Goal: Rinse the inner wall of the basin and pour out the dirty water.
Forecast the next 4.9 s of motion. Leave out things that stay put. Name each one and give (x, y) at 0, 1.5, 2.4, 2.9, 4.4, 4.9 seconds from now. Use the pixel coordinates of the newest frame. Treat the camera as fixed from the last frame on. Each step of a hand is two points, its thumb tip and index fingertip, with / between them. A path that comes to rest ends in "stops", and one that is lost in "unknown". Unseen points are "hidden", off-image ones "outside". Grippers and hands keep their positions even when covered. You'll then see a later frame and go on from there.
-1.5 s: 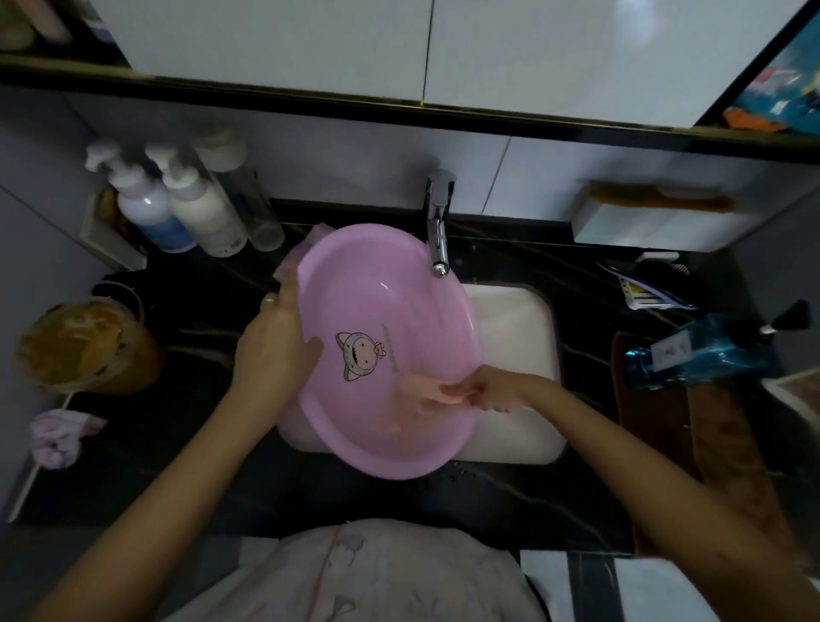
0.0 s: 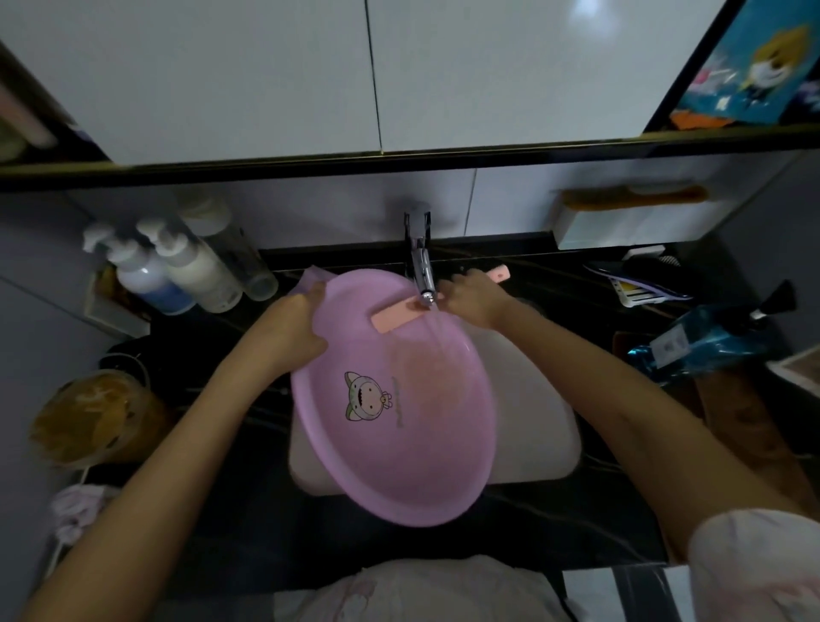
pink plastic basin: (393, 395) (496, 396) (516, 384) (515, 385) (405, 380) (376, 381)
peach scrub brush: (436, 300) (607, 312) (597, 335) (591, 339) (499, 383) (476, 393)
left hand: (319, 336)/(328, 280) (418, 406)/(422, 384) (494, 427)/(496, 390) (493, 468)/(503, 444) (343, 376)/(319, 381) (321, 398)/(310, 393)
right hand: (463, 312)/(445, 302) (588, 349)/(587, 333) (573, 365)/(594, 329) (578, 367)/(596, 330) (495, 392)/(504, 399) (461, 396)/(466, 364)

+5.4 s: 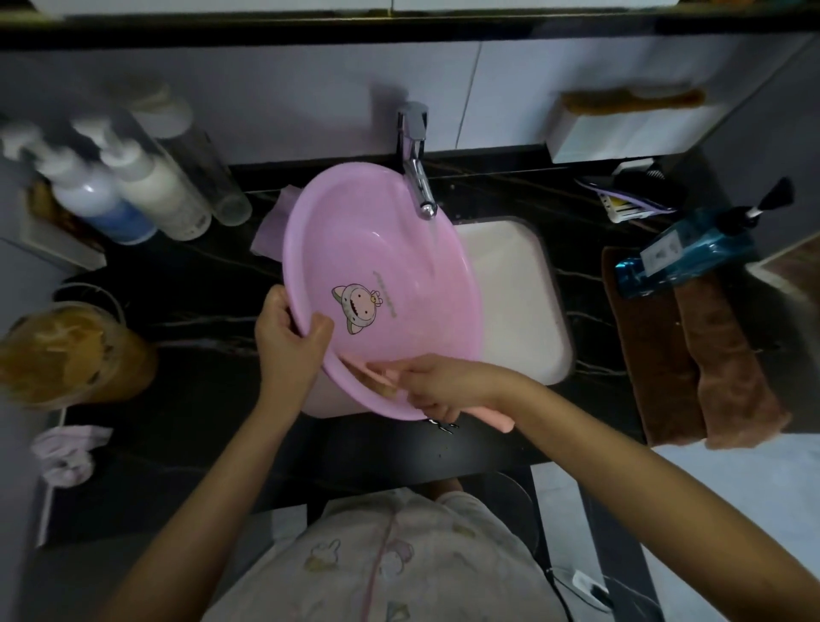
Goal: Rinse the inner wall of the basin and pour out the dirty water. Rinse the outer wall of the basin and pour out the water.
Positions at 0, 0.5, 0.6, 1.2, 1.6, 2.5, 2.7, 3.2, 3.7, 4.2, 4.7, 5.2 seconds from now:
pink plastic basin: (382, 290) (375, 289) (378, 288) (378, 288) (379, 290) (381, 294) (386, 293) (384, 294) (380, 301) (445, 319) (495, 284) (536, 245)
peach scrub brush: (416, 391) (456, 320) (452, 301) (452, 300) (450, 323) (449, 284) (447, 226) (473, 336) (491, 330) (604, 268) (536, 187) (439, 153)
left hand: (325, 316)/(309, 310) (328, 315)/(317, 297) (326, 317)/(319, 298) (328, 317)/(314, 288) (327, 318)/(316, 287) (331, 320)/(313, 276) (333, 322)/(312, 280) (332, 317)/(312, 282) (313, 301)/(300, 293) (335, 334)/(327, 347) (435, 345)/(434, 335) (518, 337)/(519, 318)
right hand: (397, 371)/(370, 360) (443, 319)/(429, 314) (440, 305)/(430, 298) (453, 301)/(431, 292) (447, 324)/(424, 313) (438, 297)/(432, 295) (442, 229)/(432, 231) (474, 347)/(449, 319) (469, 329)/(474, 335) (570, 270)/(560, 273) (527, 208)/(534, 198) (450, 169)/(459, 152)

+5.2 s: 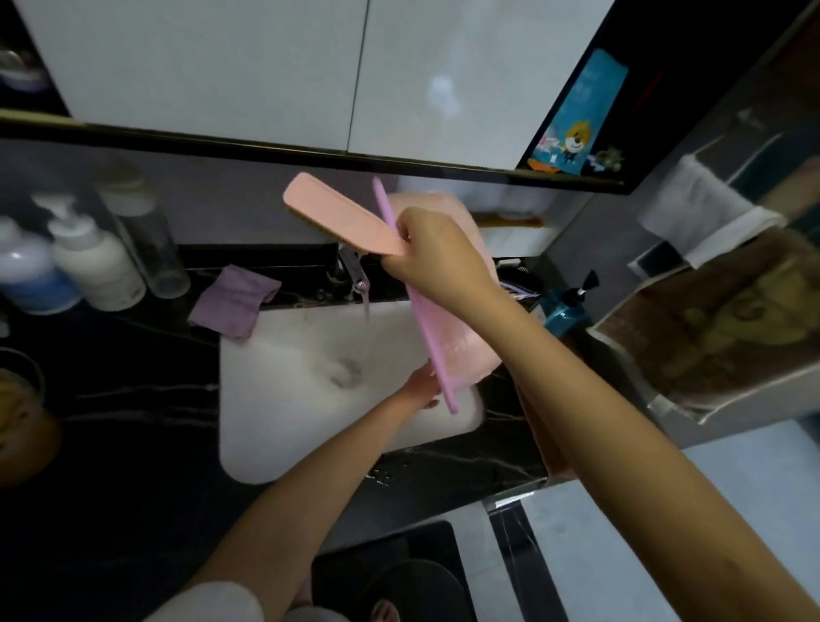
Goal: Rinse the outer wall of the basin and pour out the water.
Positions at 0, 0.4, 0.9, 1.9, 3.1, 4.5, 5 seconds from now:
pink plastic basin: (448, 308) (447, 319) (407, 350) (374, 407) (358, 380) (365, 385) (363, 385)
peach scrub brush: (382, 239) (442, 219) (491, 289) (491, 358) (383, 342) (353, 370) (394, 366)
left hand: (440, 386)/(439, 373) (441, 363)/(428, 348) (334, 340)/(346, 335) (290, 447)/(299, 432) (337, 409)/(318, 368) (342, 414)/(323, 365) (345, 418)/(324, 366)
right hand: (390, 249)/(395, 239) (440, 237)/(450, 245) (473, 275)/(476, 284) (485, 365)/(483, 346) (393, 344)/(378, 340) (360, 363)/(354, 369) (403, 360)/(389, 355)

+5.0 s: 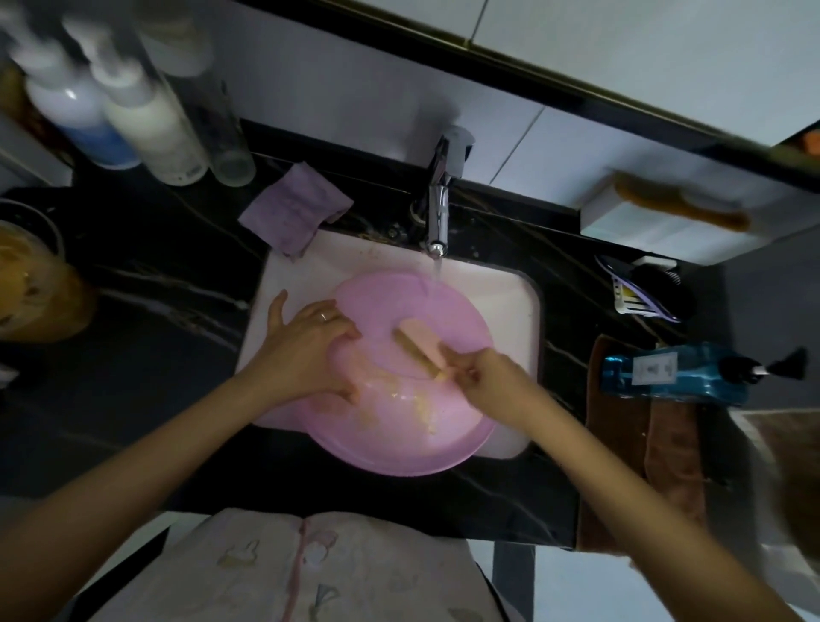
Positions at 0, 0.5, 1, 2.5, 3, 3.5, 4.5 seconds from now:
peach scrub brush: (442, 362) (469, 318) (473, 315) (444, 365) (488, 351) (450, 298) (409, 317)
right hand: (455, 362)/(442, 343) (478, 324)/(466, 317) (484, 314)/(477, 314) (456, 378)/(444, 350) (492, 352)/(488, 351) (447, 296)/(450, 302) (416, 331)/(404, 309)

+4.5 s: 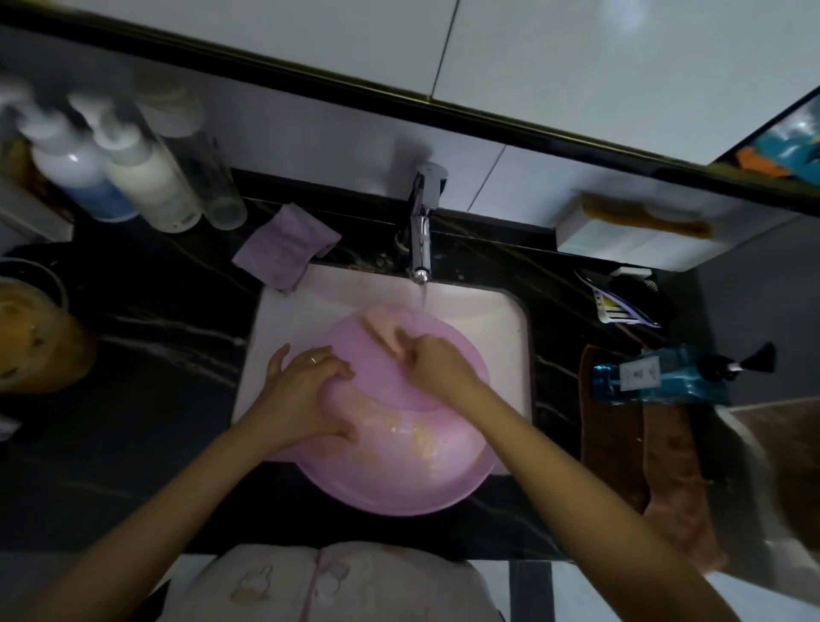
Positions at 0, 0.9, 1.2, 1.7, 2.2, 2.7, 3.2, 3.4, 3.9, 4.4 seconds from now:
pink plastic basin: (397, 408) (391, 405) (396, 405) (439, 402) (450, 404) (449, 398) (450, 409) stops
peach scrub brush: (400, 342) (501, 369) (494, 370) (509, 342) (491, 335) stops
left hand: (358, 443)/(354, 371) (310, 342)/(320, 352) (301, 344)/(326, 360) (339, 348)/(349, 352) (348, 367)/(364, 367) (428, 289)/(439, 298) (422, 301)/(437, 307) (418, 302)/(435, 301) (415, 306)/(431, 304) (422, 298)/(439, 298)
right hand: (408, 355)/(395, 335) (489, 372)/(503, 347) (477, 377)/(489, 382) (502, 352)/(510, 351) (484, 339)/(498, 302) (476, 331)/(489, 297) (478, 340)/(493, 308) stops

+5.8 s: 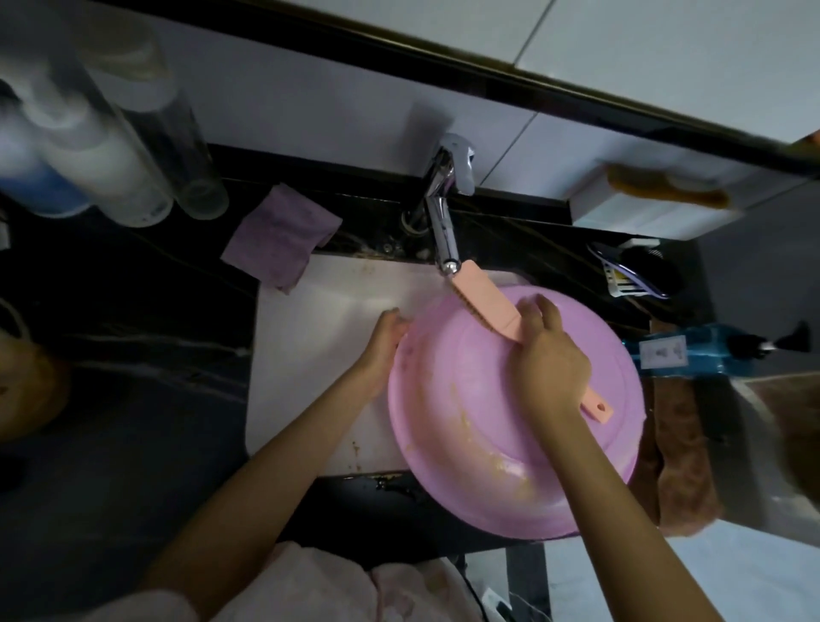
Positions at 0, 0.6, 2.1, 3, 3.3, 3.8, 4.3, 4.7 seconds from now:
pink plastic basin: (515, 408) (509, 388) (508, 389) (511, 388) (514, 388) (516, 392) (524, 400) (533, 397)
peach scrub brush: (525, 336) (533, 325) (522, 323) (526, 324) (523, 319) (520, 317) (542, 333) (528, 324)
left hand: (403, 312)/(423, 328) (453, 282)/(468, 288) (439, 292)/(444, 285) (447, 291)/(460, 290) (457, 283)/(470, 288) (392, 376)/(395, 373) (403, 304)/(440, 310) (472, 310)/(471, 292)
right hand: (531, 339)/(531, 297) (531, 322)/(542, 283) (523, 320)/(536, 280) (530, 325)/(543, 283) (529, 320)/(539, 280) (529, 318)/(539, 277) (549, 335)/(549, 289) (534, 317)/(529, 283)

